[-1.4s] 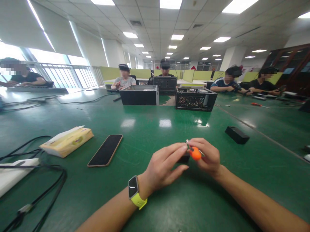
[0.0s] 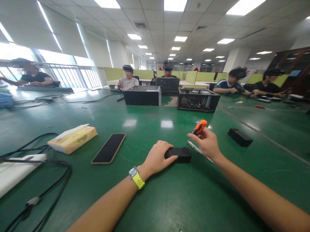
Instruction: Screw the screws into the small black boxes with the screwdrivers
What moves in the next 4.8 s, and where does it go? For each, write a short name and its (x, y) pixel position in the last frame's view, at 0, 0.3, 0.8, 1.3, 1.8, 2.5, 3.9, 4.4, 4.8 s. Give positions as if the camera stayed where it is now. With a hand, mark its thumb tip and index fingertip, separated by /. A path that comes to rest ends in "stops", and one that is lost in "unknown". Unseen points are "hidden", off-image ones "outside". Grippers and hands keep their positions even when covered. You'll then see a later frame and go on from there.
orange and black screwdriver: (195, 133) (189, 127) (189, 128) (190, 129) (190, 131) (190, 131) (191, 134) (188, 136) (187, 136)
right hand: (188, 135)/(192, 134) (187, 130)/(189, 113) (188, 128)/(188, 115) (192, 121)/(190, 115) (192, 122)/(191, 116) (193, 122)/(192, 117) (193, 123)/(197, 122) (188, 128)/(192, 126) (191, 129)/(185, 120)

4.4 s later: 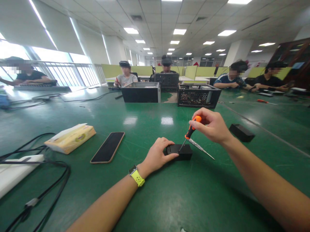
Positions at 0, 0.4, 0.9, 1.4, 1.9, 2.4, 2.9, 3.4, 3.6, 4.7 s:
orange and black screwdriver: (189, 133) (187, 133) (190, 134) (188, 133) (189, 135) (188, 134) (191, 130) (195, 127) stops
right hand: (189, 124)/(193, 123) (192, 126)/(185, 117) (191, 124)/(189, 121) (193, 124)/(188, 118) (190, 125)/(186, 118) (193, 124)/(186, 119) (194, 121)/(192, 114) (196, 119)/(194, 114) (195, 119)/(194, 114) (194, 119)/(192, 112)

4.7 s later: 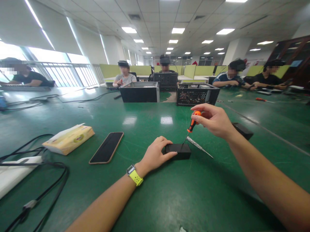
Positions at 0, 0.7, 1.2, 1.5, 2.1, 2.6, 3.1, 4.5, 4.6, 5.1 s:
orange and black screwdriver: (191, 127) (190, 125) (191, 125) (190, 126) (188, 130) (186, 130) stops
right hand: (192, 118)/(190, 111) (194, 113)/(190, 110) (193, 115)/(191, 110) (193, 116)/(189, 110) (193, 115)/(189, 112) (190, 118)/(187, 113) (190, 118)/(187, 113) (188, 125)/(187, 117) (190, 125)/(186, 117) (191, 122)/(186, 116)

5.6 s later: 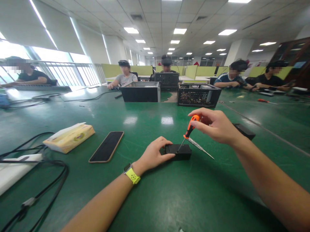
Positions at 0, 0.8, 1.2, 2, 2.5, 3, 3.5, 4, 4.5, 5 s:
orange and black screwdriver: (188, 133) (189, 133) (190, 134) (192, 135) (193, 136) (189, 134) (189, 128) (186, 143) (190, 147) (190, 147)
clear tester screwdriver: (200, 148) (200, 148) (200, 148) (200, 148) (200, 148) (200, 148) (200, 148) (200, 148) (199, 146) (208, 131)
right hand: (191, 124)/(189, 119) (193, 126)/(189, 120) (193, 124)/(190, 125) (195, 127)/(191, 124) (192, 126)/(191, 126) (192, 131)/(188, 122) (194, 127)/(194, 126) (192, 148)/(194, 148) (195, 144)/(195, 144) (207, 130)/(204, 122)

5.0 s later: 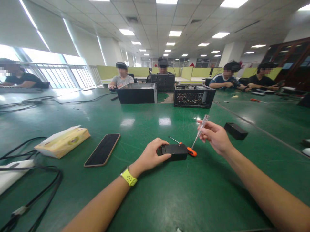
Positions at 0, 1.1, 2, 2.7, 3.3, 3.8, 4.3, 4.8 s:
clear tester screwdriver: (200, 131) (195, 135) (196, 142) (195, 146) (198, 140) (196, 144) (193, 152) (194, 151)
right hand: (201, 129)/(198, 122) (195, 134)/(197, 124) (195, 134)/(200, 138) (192, 140)/(199, 146) (197, 132)/(204, 136) (194, 140)/(202, 143) (193, 156)/(199, 161) (196, 156)/(203, 162)

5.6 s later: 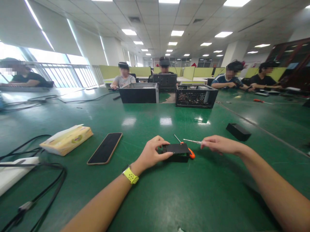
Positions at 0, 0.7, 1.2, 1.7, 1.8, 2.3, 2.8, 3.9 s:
clear tester screwdriver: (200, 142) (192, 150) (192, 150) (192, 151) (192, 151) (193, 151) (192, 150) (209, 132)
small black box: (176, 152) (176, 153) (177, 153) (177, 154) (177, 153) (177, 153) (176, 152) (190, 131)
left hand: (172, 154)/(171, 146) (172, 155)/(172, 146) (173, 156)/(173, 146) (174, 158)/(173, 146) (174, 158)/(173, 145) (173, 157)/(171, 147) (172, 156)/(171, 147) (168, 146)/(166, 136)
right hand: (201, 144)/(203, 150) (183, 158)/(181, 147) (183, 161)/(180, 150) (183, 161)/(181, 151) (183, 161)/(180, 150) (184, 158)/(180, 149) (184, 157)/(180, 147) (196, 135)/(197, 132)

